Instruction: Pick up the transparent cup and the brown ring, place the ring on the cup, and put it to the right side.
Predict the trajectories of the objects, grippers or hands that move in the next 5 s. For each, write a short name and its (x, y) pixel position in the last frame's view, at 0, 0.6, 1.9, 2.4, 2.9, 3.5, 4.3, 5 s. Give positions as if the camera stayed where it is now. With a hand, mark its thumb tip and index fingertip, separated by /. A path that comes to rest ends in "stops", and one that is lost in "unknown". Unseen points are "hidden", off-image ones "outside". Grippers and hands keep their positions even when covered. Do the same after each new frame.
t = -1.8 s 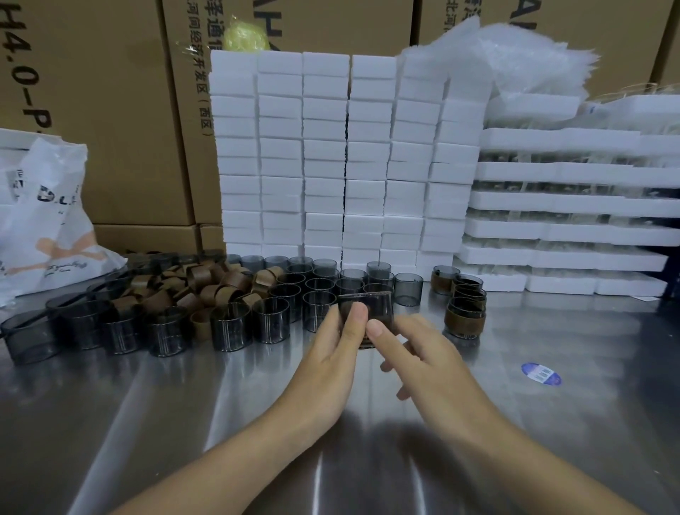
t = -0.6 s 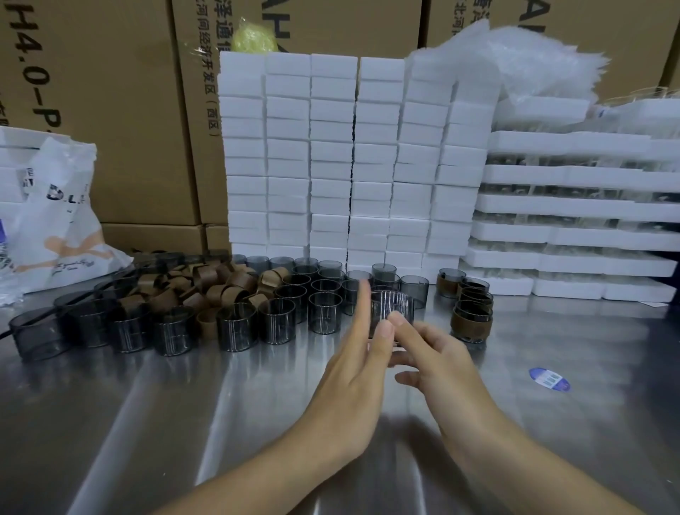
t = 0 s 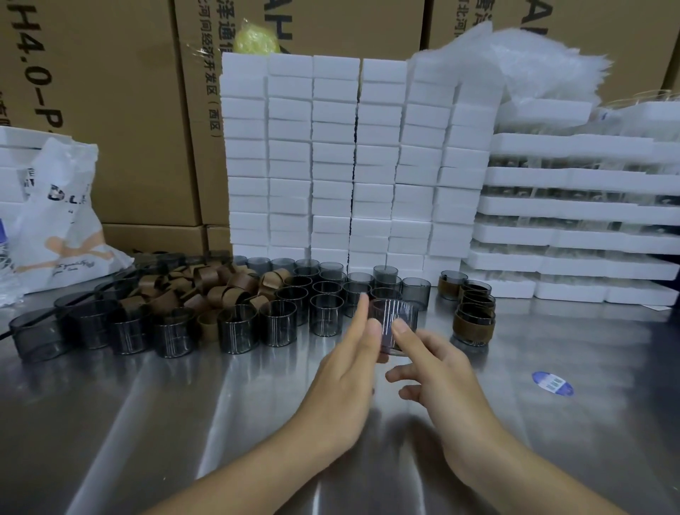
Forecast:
smoky transparent ribbed cup: (394, 324) (381, 346) (413, 332) (416, 336) (416, 337) (416, 341) (420, 339) (421, 335)
brown ring sleeve: hidden hidden (371, 322) (378, 331) (386, 335) (381, 348) (373, 347) (395, 348)
left hand: (375, 319)/(372, 284) (303, 286)/(311, 300) (371, 344)/(381, 293) (375, 353)/(390, 301) (365, 353)/(398, 299) (361, 315)/(372, 326) (359, 317)/(370, 308) (364, 327)/(376, 314)
right hand: (399, 321)/(387, 331) (383, 342)/(373, 348) (403, 322)/(419, 301) (400, 335)/(405, 313) (380, 346)/(415, 304) (374, 353)/(402, 319) (380, 330)/(421, 309) (375, 351)/(405, 311)

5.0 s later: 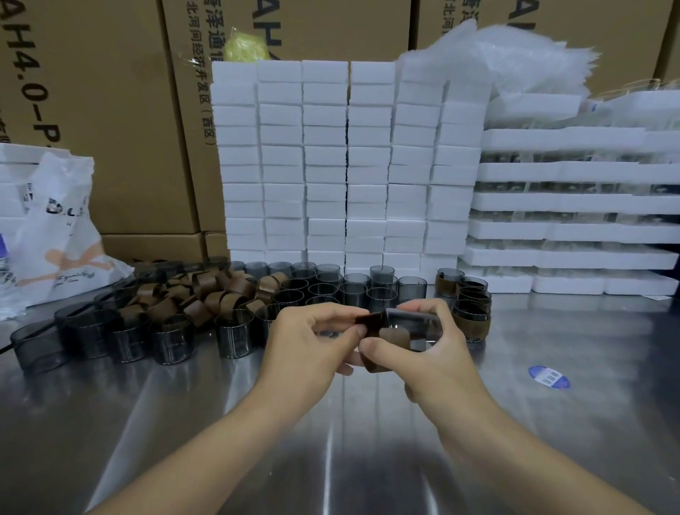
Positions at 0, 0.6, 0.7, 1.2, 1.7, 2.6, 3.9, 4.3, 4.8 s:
smoky transparent ribbed cup: (410, 333) (397, 351) (395, 350) (385, 356) (378, 335) (377, 316) (379, 318) (376, 310) (377, 312)
brown ring sleeve: (386, 347) (395, 356) (393, 355) (386, 363) (380, 347) (394, 312) (397, 316) (396, 309) (398, 307)
left hand: (356, 327)/(367, 314) (355, 335)/(386, 322) (354, 326)/(385, 316) (360, 329)/(387, 319) (372, 328)/(374, 303) (389, 344)/(359, 299) (392, 342)/(356, 310) (390, 338)/(358, 285) (390, 326)/(358, 304)
right hand: (364, 351)/(394, 310) (355, 354)/(381, 315) (361, 357)/(382, 305) (354, 365)/(369, 305) (356, 364)/(387, 292) (378, 341)/(398, 304) (379, 343)/(407, 322) (374, 341)/(403, 306) (373, 335)/(398, 297)

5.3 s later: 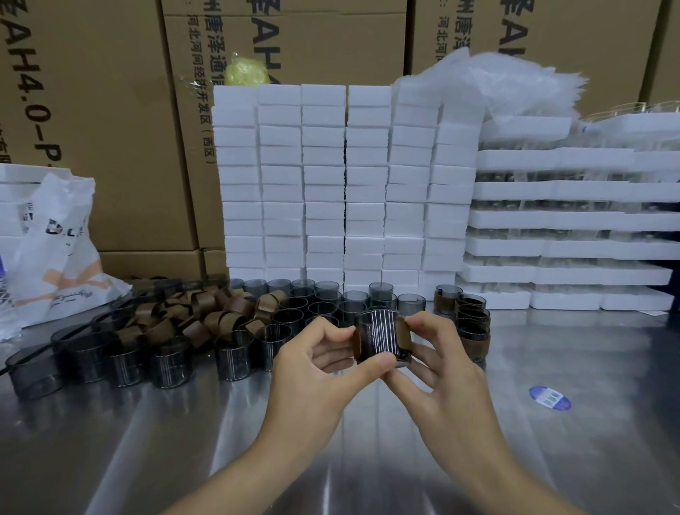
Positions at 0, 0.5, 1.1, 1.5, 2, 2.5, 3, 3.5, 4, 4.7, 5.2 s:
smoky transparent ribbed cup: (382, 337) (381, 339) (385, 360) (385, 366) (390, 340) (364, 355) (361, 359) (361, 362) stops
brown ring sleeve: (402, 334) (403, 342) (410, 361) (413, 366) (390, 337) (364, 354) (361, 358) (361, 360) (358, 362) stops
left hand: (393, 361)/(358, 340) (394, 370)/(365, 306) (403, 379)/(387, 343) (401, 384)/(392, 328) (407, 343)/(401, 330) (343, 315)/(408, 362) (342, 325)/(410, 362) (344, 330)/(407, 363) stops
right hand: (379, 364)/(405, 326) (379, 370)/(398, 310) (372, 400)/(389, 335) (380, 411)/(390, 353) (381, 376)/(391, 308) (372, 400)/(365, 330) (369, 396)/(355, 350) (362, 393)/(364, 337) (351, 416)/(363, 325) (345, 409)/(360, 333) (348, 406)/(361, 335)

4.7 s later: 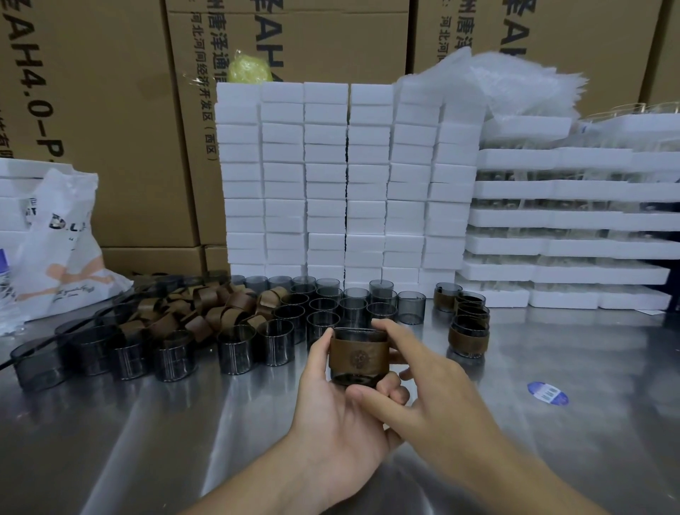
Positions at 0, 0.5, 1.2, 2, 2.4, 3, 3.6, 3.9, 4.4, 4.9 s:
smoky transparent ribbed cup: (358, 356) (358, 354) (396, 339) (487, 364) (486, 362) (469, 328) stops
brown ring sleeve: (358, 357) (358, 355) (395, 353) (487, 362) (483, 361) (466, 332) stops
smoky transparent ribbed cup: (277, 342) (277, 342) (277, 342) (277, 342) (277, 342) (277, 342) (283, 347) (289, 351) (323, 370) (351, 385)
left hand: (342, 324)/(406, 361) (341, 323)/(406, 359) (345, 331)/(383, 358) (355, 345)/(377, 370) (358, 346)/(381, 374) (362, 349)/(384, 378) (304, 354)/(295, 314) (309, 354)/(298, 348) (356, 396)/(327, 329) (379, 416)/(354, 359)
right hand: (348, 400)/(362, 326) (350, 397)/(363, 329) (383, 367)/(402, 348) (455, 362)/(487, 367) (472, 362)/(481, 354) (458, 372)/(463, 325) (444, 373)/(446, 353) (446, 374)/(445, 356) (439, 376)/(435, 363) (386, 400)/(382, 375)

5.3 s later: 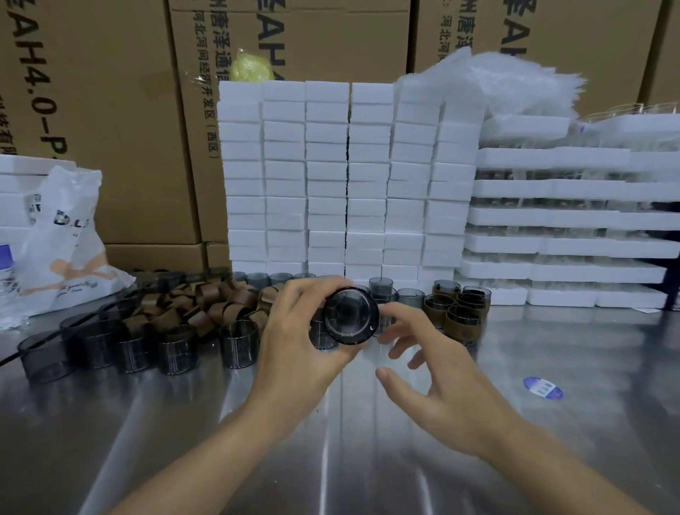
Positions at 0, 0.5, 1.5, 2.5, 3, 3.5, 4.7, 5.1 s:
smoky transparent ribbed cup: (350, 315) (353, 307) (353, 294) (385, 313) (388, 317) (389, 325) (395, 331) (402, 336)
left hand: (363, 338)/(348, 285) (371, 336)/(352, 273) (343, 286)/(362, 302) (380, 322)/(382, 310) (382, 325)/(386, 311) (375, 321)/(375, 320) (377, 336)/(385, 298) (264, 327)/(256, 291)
right hand: (383, 372)/(380, 311) (387, 369)/(383, 302) (378, 374)/(382, 289) (368, 358)/(372, 290) (381, 318)/(366, 314) (389, 330)/(371, 326) (392, 332)/(381, 338) (393, 340)/(393, 348)

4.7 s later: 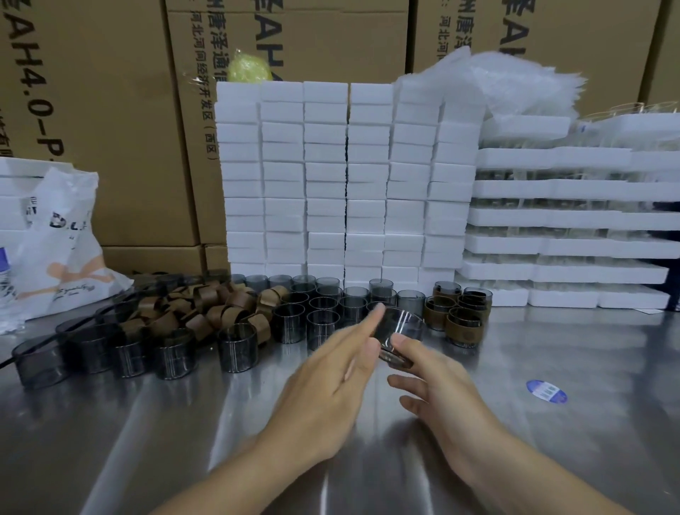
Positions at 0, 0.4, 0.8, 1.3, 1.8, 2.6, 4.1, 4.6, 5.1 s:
smoky transparent ribbed cup: (396, 336) (403, 341) (405, 343) (403, 342) (420, 346) (397, 365) (388, 377) (385, 375) (368, 339)
brown ring sleeve: (258, 327) (258, 327) (268, 339) (280, 354) (318, 334) (367, 376) (380, 403) (391, 396) (384, 342)
left hand: (378, 340)/(386, 300) (263, 330)/(255, 293) (290, 344)/(299, 327) (294, 355)/(300, 330) (317, 330)/(320, 335) (366, 369)/(374, 382) (368, 340)/(398, 349) (370, 338)/(402, 352) (345, 335)/(368, 325)
right hand: (393, 336)/(381, 342) (394, 343)/(394, 352) (398, 344)/(396, 352) (398, 344)/(395, 353) (409, 348)/(427, 335) (353, 405)/(390, 329) (358, 396)/(367, 336) (354, 395)/(367, 323) (368, 369)/(383, 322)

